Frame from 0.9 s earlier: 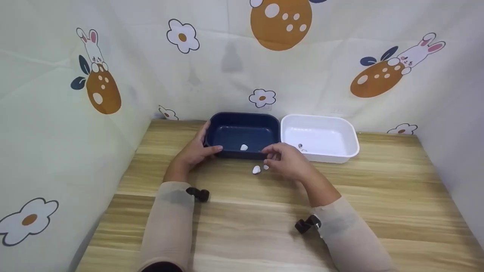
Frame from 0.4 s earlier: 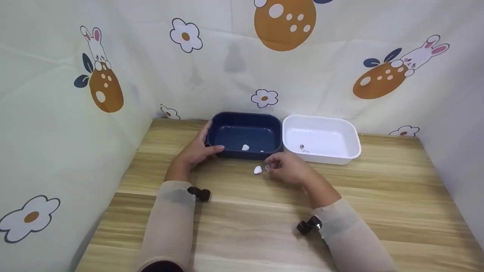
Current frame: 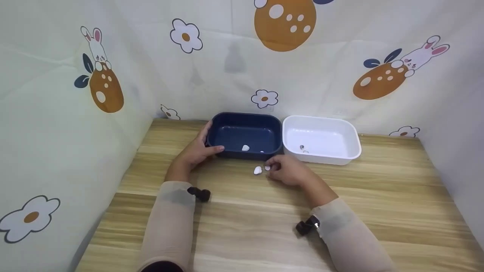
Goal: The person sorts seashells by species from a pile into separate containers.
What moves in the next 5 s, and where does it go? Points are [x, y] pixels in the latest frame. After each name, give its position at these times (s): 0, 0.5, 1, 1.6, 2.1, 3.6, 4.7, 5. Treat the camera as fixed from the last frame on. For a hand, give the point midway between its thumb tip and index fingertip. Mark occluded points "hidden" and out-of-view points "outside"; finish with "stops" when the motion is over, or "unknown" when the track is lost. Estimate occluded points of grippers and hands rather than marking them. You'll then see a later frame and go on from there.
small white seashell: [268, 168] [267, 170] [269, 171] [274, 161] [303, 141] hidden hidden hidden
right hand: [265, 173] [266, 175] [266, 174] [272, 164] [298, 146] [278, 152] [256, 173] [255, 174]

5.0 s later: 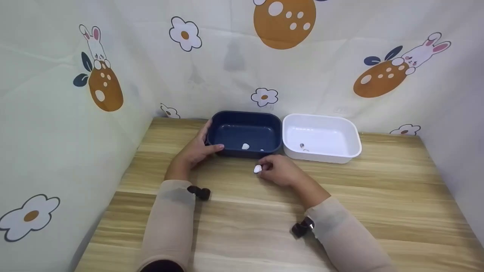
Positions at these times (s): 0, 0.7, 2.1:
larger white seashell: [258, 169] [257, 173] [259, 145]
right hand: [255, 172] [256, 176] [258, 148]

